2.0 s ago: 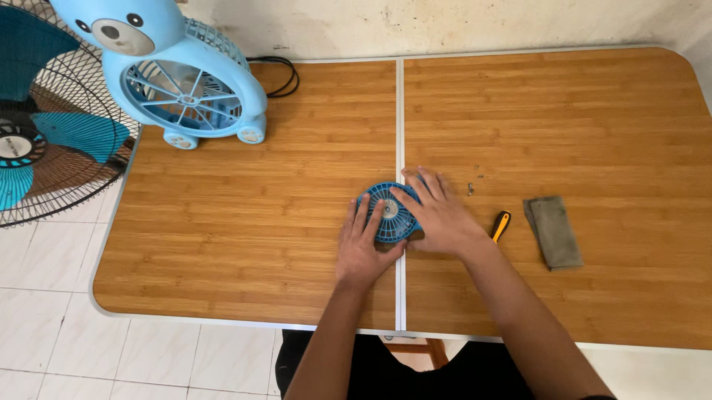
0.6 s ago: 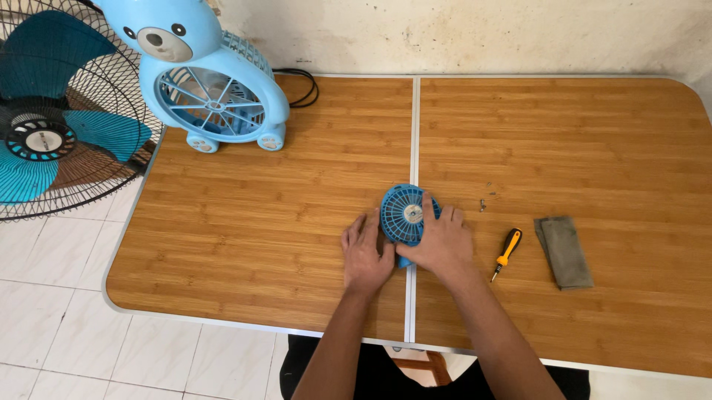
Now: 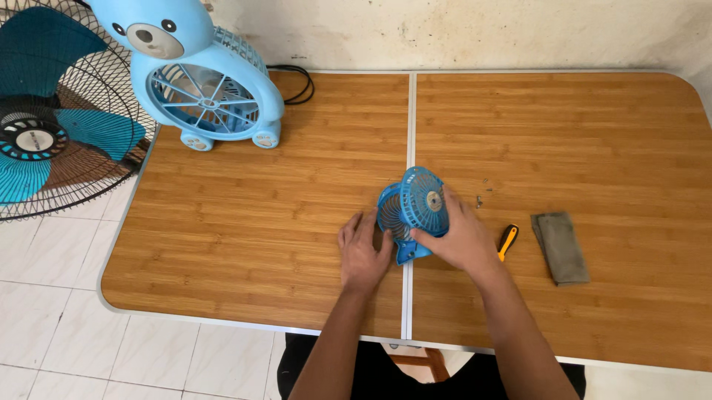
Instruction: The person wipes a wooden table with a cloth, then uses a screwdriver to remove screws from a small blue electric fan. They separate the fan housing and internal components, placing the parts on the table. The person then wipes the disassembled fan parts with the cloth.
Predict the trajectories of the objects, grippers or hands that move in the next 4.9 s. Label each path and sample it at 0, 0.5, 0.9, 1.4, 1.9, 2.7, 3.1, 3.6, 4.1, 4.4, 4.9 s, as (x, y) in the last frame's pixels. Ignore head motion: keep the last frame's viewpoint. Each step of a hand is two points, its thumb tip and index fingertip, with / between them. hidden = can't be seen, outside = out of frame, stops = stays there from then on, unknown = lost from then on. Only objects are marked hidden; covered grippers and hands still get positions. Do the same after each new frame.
blue fan housing half with motor and red circuit board: (426, 207) (453, 208) (451, 221) (424, 229) (388, 220) (356, 224) (348, 225) stops
blue fan housing half with spiral grille: (397, 221) (406, 223) (402, 228) (363, 232) (326, 227) (295, 230) stops
clear plastic fan blade: hidden hidden (449, 213) (422, 223) (387, 214) (356, 218) (350, 219) (351, 218) (355, 215) (353, 214) (347, 205)
left hand: (389, 232)/(374, 208) (387, 235)/(372, 214) (396, 248)/(376, 219) (383, 279)/(370, 243) (356, 271)/(350, 244) (335, 275)/(313, 234) (356, 258)/(316, 202) (361, 264)/(326, 203) (365, 256)/(325, 197) (365, 257)/(324, 197) (347, 237)/(309, 189)
right hand: (412, 234)/(448, 184) (453, 227)/(462, 195) (463, 235)/(453, 216) (444, 245)/(436, 222) (407, 237)/(414, 209) (372, 235)/(381, 214) (344, 241)/(342, 201) (339, 232)/(343, 205) (340, 217)/(358, 205) (335, 209)/(357, 203) (324, 205)/(348, 198)

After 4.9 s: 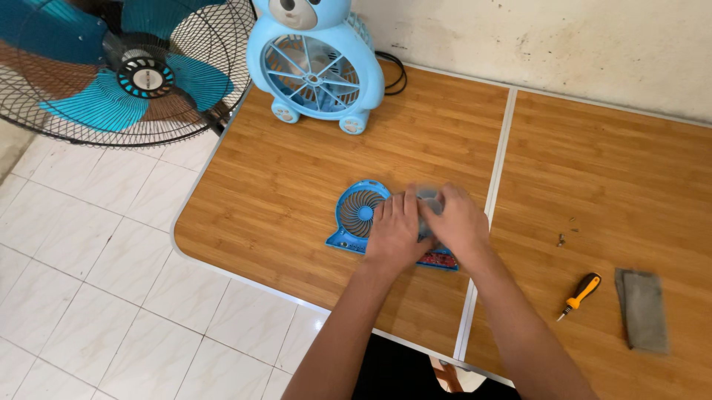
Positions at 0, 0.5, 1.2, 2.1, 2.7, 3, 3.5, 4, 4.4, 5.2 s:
clear plastic fan blade: (428, 208) (346, 216) (301, 228) (293, 230) stops
folded grey cloth: (642, 310) (642, 310) (642, 310) (642, 310) (642, 310) (642, 310) (636, 300) (637, 304) (633, 296) (460, 262)
left hand: (434, 243)/(410, 185) (340, 234)/(319, 213) (301, 242)/(268, 230) (365, 272)/(357, 255) (439, 286)/(439, 259) (528, 316)/(531, 286) (608, 324)/(610, 291) (612, 314)/(618, 284) (614, 318)/(618, 265) (453, 278)/(444, 268)
right hand: (419, 204)/(442, 203) (347, 218)/(349, 189) (303, 234)/(299, 207) (393, 262)/(409, 232) (467, 264)/(486, 239) (610, 299)/(636, 285) (644, 324)/(657, 313) (654, 334)/(658, 317) (678, 316)/(682, 304) (465, 276)/(468, 267)

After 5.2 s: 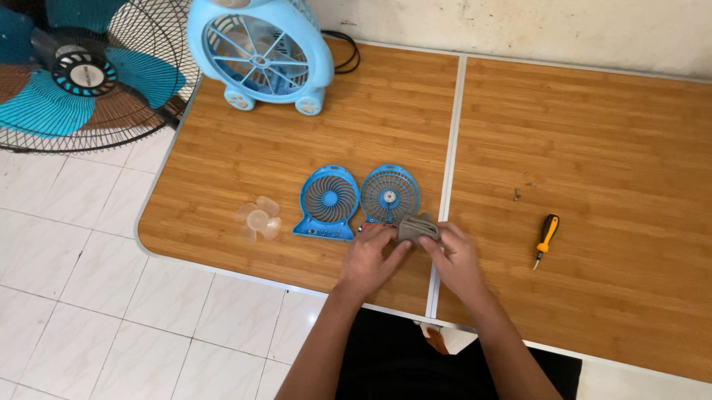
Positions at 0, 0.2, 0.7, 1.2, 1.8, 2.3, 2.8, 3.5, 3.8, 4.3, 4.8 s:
blue fan housing half with motor and red circuit board: (390, 200) (390, 200) (387, 200) (389, 207) (434, 216) (427, 203) (423, 199) stops
folded grey cloth: (418, 229) (415, 228) (432, 225) (414, 195) (460, 220) (455, 199) (443, 190) (440, 180) (445, 200) (452, 191) (440, 204)
left hand: (408, 244)/(400, 236) (400, 242)/(392, 235) (381, 227)/(370, 210) (387, 220)/(370, 194) (419, 226)/(387, 199) (411, 209)/(393, 180) (406, 205)/(394, 182) (406, 205)/(395, 183) (406, 204)/(397, 181) stops
right hand: (422, 242)/(425, 233) (416, 234)/(420, 221) (430, 226)/(433, 216) (413, 204)/(412, 176) (464, 233)/(465, 201) (469, 215)/(463, 191) (449, 204)/(443, 180) (451, 199)/(444, 176) (452, 215)/(448, 190) (460, 207)/(454, 189) (450, 228)/(441, 205)

